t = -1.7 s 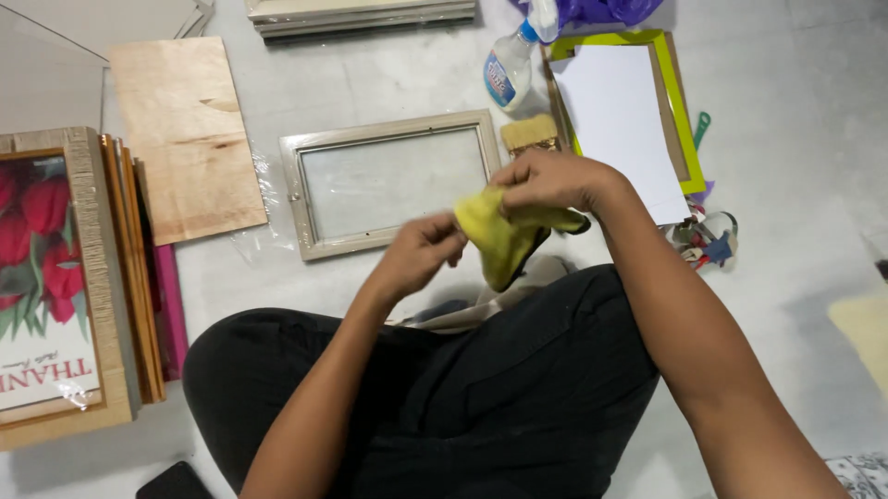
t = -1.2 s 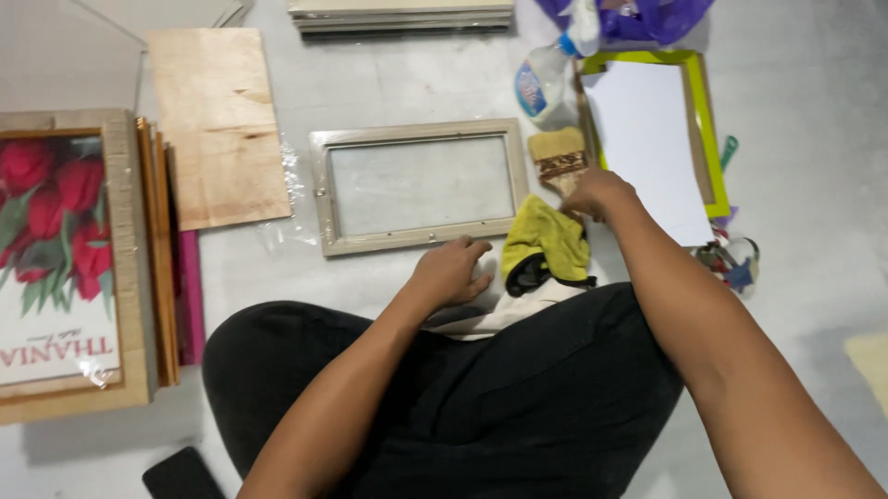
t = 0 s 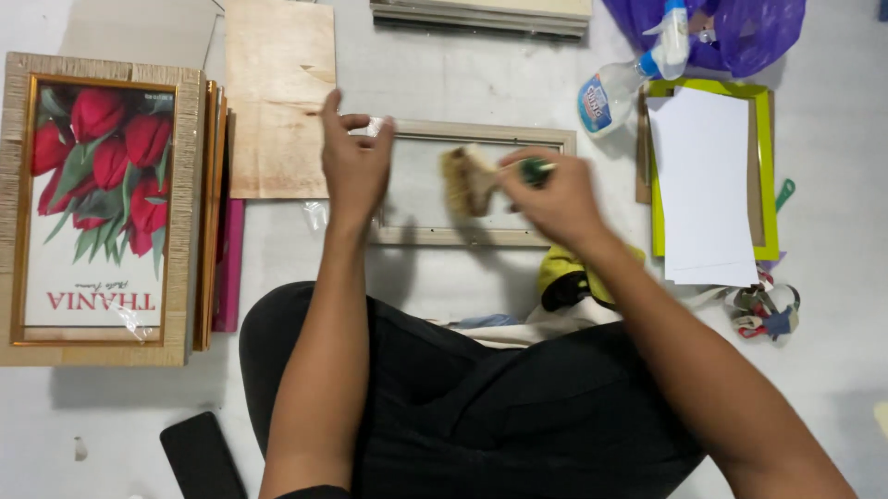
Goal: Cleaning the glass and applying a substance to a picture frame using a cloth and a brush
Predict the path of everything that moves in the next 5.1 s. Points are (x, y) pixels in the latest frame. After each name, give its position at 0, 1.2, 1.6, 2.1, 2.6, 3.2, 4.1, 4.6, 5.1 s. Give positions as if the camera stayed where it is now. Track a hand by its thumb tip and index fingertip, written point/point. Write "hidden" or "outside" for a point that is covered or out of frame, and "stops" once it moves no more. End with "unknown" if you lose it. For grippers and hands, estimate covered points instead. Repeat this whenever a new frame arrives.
wide paintbrush with green-tipped handle: (483, 177) (522, 156) (413, 165) (544, 174) (544, 178) (468, 182) (431, 131) (530, 200) (497, 173)
left hand: (391, 124)/(337, 94) (403, 134)/(364, 110) (369, 116)/(339, 120) (379, 116)/(348, 118) (422, 153)/(400, 143) (423, 156)/(400, 139) (424, 138)/(389, 111) (449, 162)/(423, 137) (437, 167)/(414, 138)
right hand: (504, 179)/(501, 167) (520, 155)/(515, 146) (410, 146)/(415, 145) (546, 160)/(555, 158) (559, 150)/(560, 164) (474, 180)/(470, 166) (433, 129)/(430, 124) (545, 187)/(540, 183) (502, 175)/(498, 161)

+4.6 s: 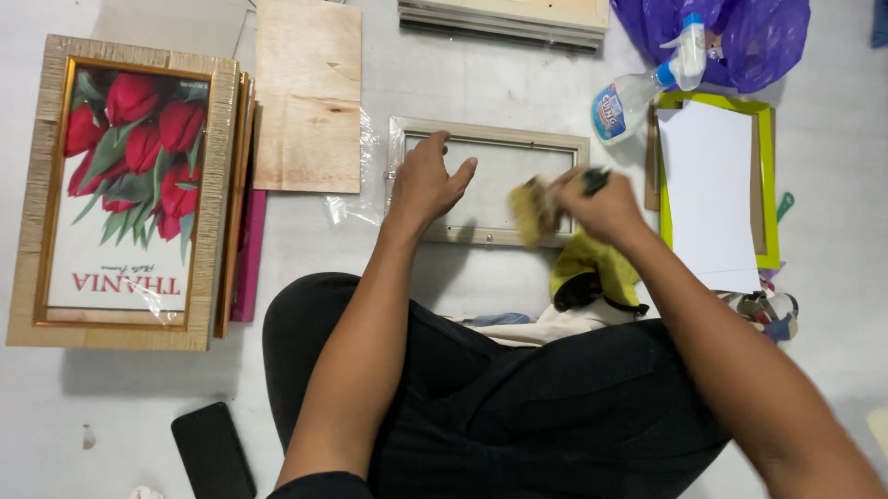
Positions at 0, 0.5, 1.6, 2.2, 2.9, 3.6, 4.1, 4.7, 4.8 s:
wide paintbrush with green-tipped handle: (547, 204) (519, 176) (132, 397) (90, 428) (104, 414) (436, 158) (431, 148) (513, 189) (546, 175)
black smartphone: (212, 452) (212, 452) (174, 454) (184, 430) (180, 429) (202, 435) stops
left hand: (470, 165)/(445, 141) (460, 169)/(439, 141) (198, 447)/(136, 444) (220, 431)/(143, 426) (209, 436)/(138, 427) (302, 260)/(224, 223) (383, 123)/(359, 107) (396, 130)/(378, 116) (392, 131)/(373, 118)
right hand: (563, 191)/(556, 188) (524, 178)/(521, 165) (165, 426)/(146, 421) (129, 445)/(99, 447) (140, 424)/(114, 433) (443, 155)/(437, 145) (438, 131)/(437, 130) (528, 183)/(530, 175) (561, 163)/(553, 160)

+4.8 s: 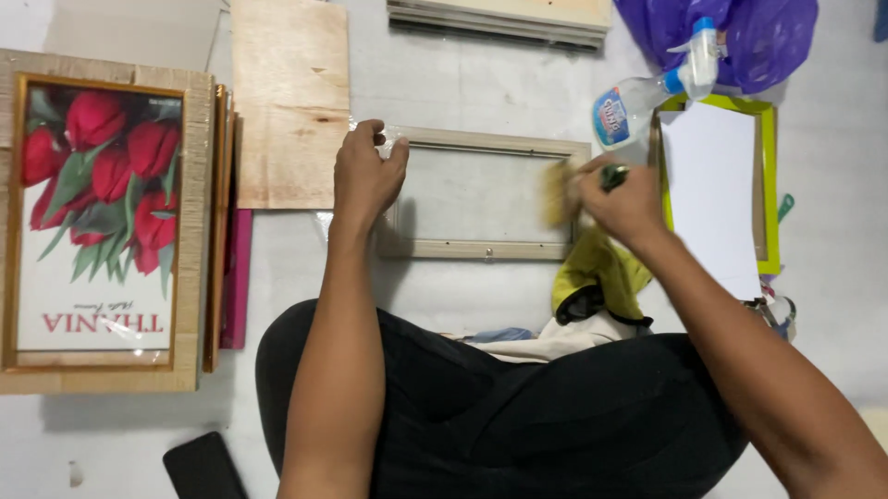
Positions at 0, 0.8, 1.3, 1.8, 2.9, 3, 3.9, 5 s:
wide paintbrush with green-tipped handle: (572, 190) (433, 163) (456, 197) (533, 195) (585, 156) (530, 172) (580, 204) (435, 172)
left hand: (403, 145)/(380, 129) (392, 132)/(354, 111) (394, 131)/(356, 109) (398, 135)/(361, 118) (405, 145)/(373, 129) (405, 144)/(373, 128) (403, 143)/(376, 130) (396, 135)/(368, 121)
right hand: (590, 178)/(580, 174) (438, 144)/(444, 143) (462, 173)/(466, 172) (552, 190)/(542, 180) (597, 152)/(590, 142) (546, 170)/(543, 158) (590, 182)/(590, 193) (441, 155)/(439, 162)

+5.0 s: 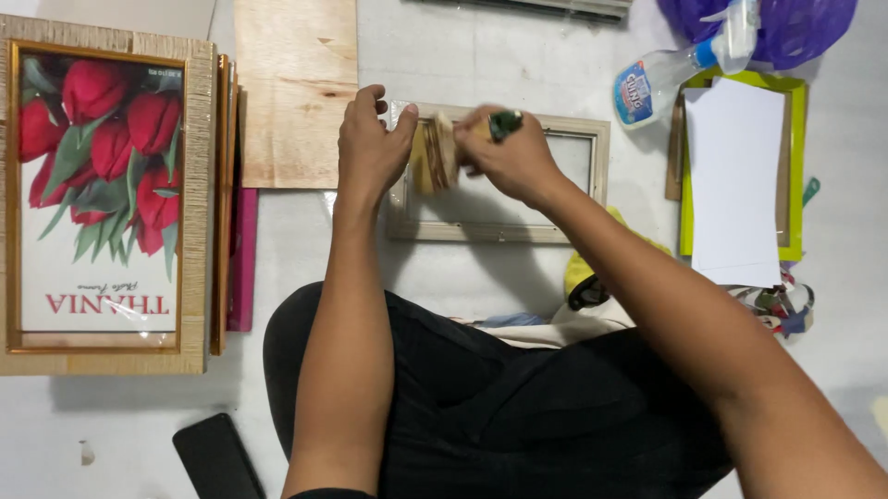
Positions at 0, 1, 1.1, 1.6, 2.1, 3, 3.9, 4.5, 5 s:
yellow cloth with black trim: (591, 273) (591, 273) (591, 273) (591, 273) (591, 273) (591, 273) (591, 273) (591, 273) (622, 278)
wide paintbrush with green-tipped handle: (450, 150) (625, 167) (618, 174) (519, 175) (621, 171) (493, 146) (717, 211) (667, 199) (694, 187)
left hand: (410, 109)/(379, 92) (415, 116)/(382, 98) (416, 117)/(383, 100) (414, 120)/(380, 102) (417, 117)/(384, 99) (410, 116)/(377, 100) (415, 124)/(383, 106) (410, 125)/(379, 109) (419, 132)/(387, 111)
right hand: (457, 132)/(454, 139) (622, 167)/(620, 155) (622, 164)/(623, 153) (522, 163)/(521, 158) (612, 166)/(611, 157) (499, 129)/(506, 125) (680, 156)/(681, 170) (634, 181)/(641, 163) (619, 240)/(623, 236)

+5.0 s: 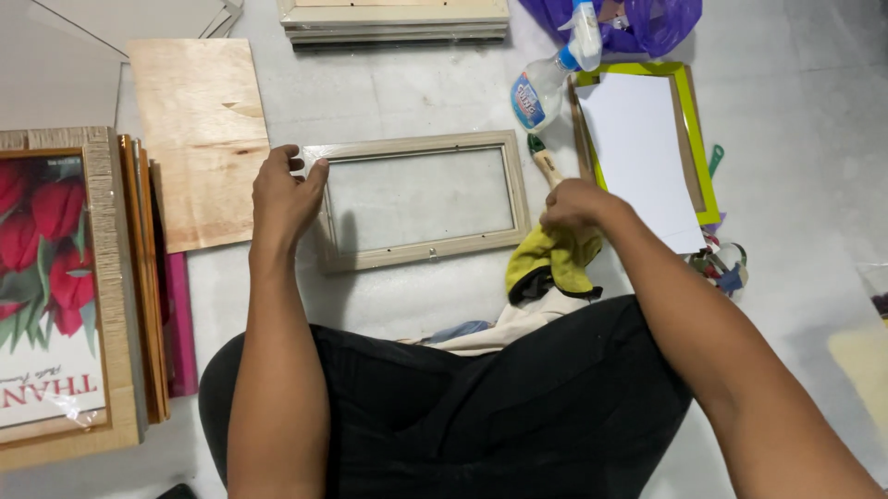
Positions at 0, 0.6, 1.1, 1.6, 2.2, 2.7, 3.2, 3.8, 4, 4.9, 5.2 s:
yellow cloth with black trim: (551, 261) (581, 162) (415, 157) (463, 132) (449, 118) (466, 142) (472, 141) (492, 140) (394, 192) (337, 192) (330, 151)
left hand: (323, 166)/(293, 154) (485, 170)/(496, 186) (407, 136)/(421, 143) (377, 156)/(375, 162) (411, 199)/(420, 170) (364, 144)/(382, 135) (380, 121)/(375, 109) (399, 192)/(404, 187) (228, 89)/(204, 81) (313, 164)/(300, 133) (317, 178)/(302, 145)
right hand: (547, 226)/(553, 221) (598, 130)/(602, 116) (469, 165)/(480, 91) (498, 130)/(485, 136) (526, 126)/(518, 156) (603, 87)/(565, 119) (540, 145)/(524, 154) (488, 197)/(496, 190) (420, 226)/(428, 218) (372, 204)/(385, 210) (359, 169)/(374, 177)

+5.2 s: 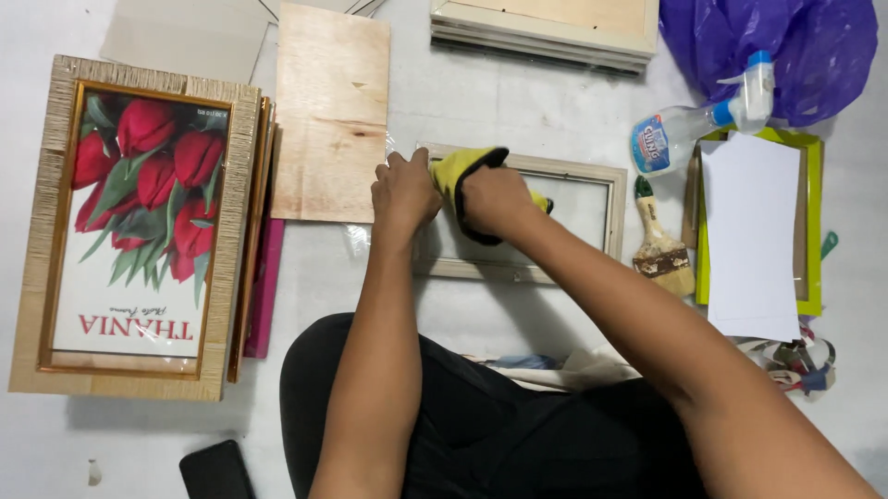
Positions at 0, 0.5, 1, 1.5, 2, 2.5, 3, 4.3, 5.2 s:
yellow cloth with black trim: (465, 180) (476, 180) (474, 226) (488, 253) (491, 220) (499, 225) (501, 222) (501, 221) (496, 214)
picture frame with red tulip print: (139, 229) (139, 229) (139, 229) (139, 229) (139, 229) (139, 229) (139, 229) (81, 169) (66, 163)
left hand: (429, 192)/(422, 156) (429, 194)/(424, 153) (425, 192)/(423, 155) (438, 192)/(430, 157) (432, 193)/(425, 159) (437, 198)/(422, 162) (358, 272)/(342, 246) (102, 366)/(109, 371) (82, 362)/(93, 374)
right hand: (472, 194)/(483, 204) (486, 198)/(498, 199) (491, 241)/(497, 243) (505, 273)/(509, 272) (501, 228)/(512, 237) (512, 240)/(521, 241) (497, 249)/(513, 239) (503, 242)/(511, 231) (497, 238)/(508, 228)

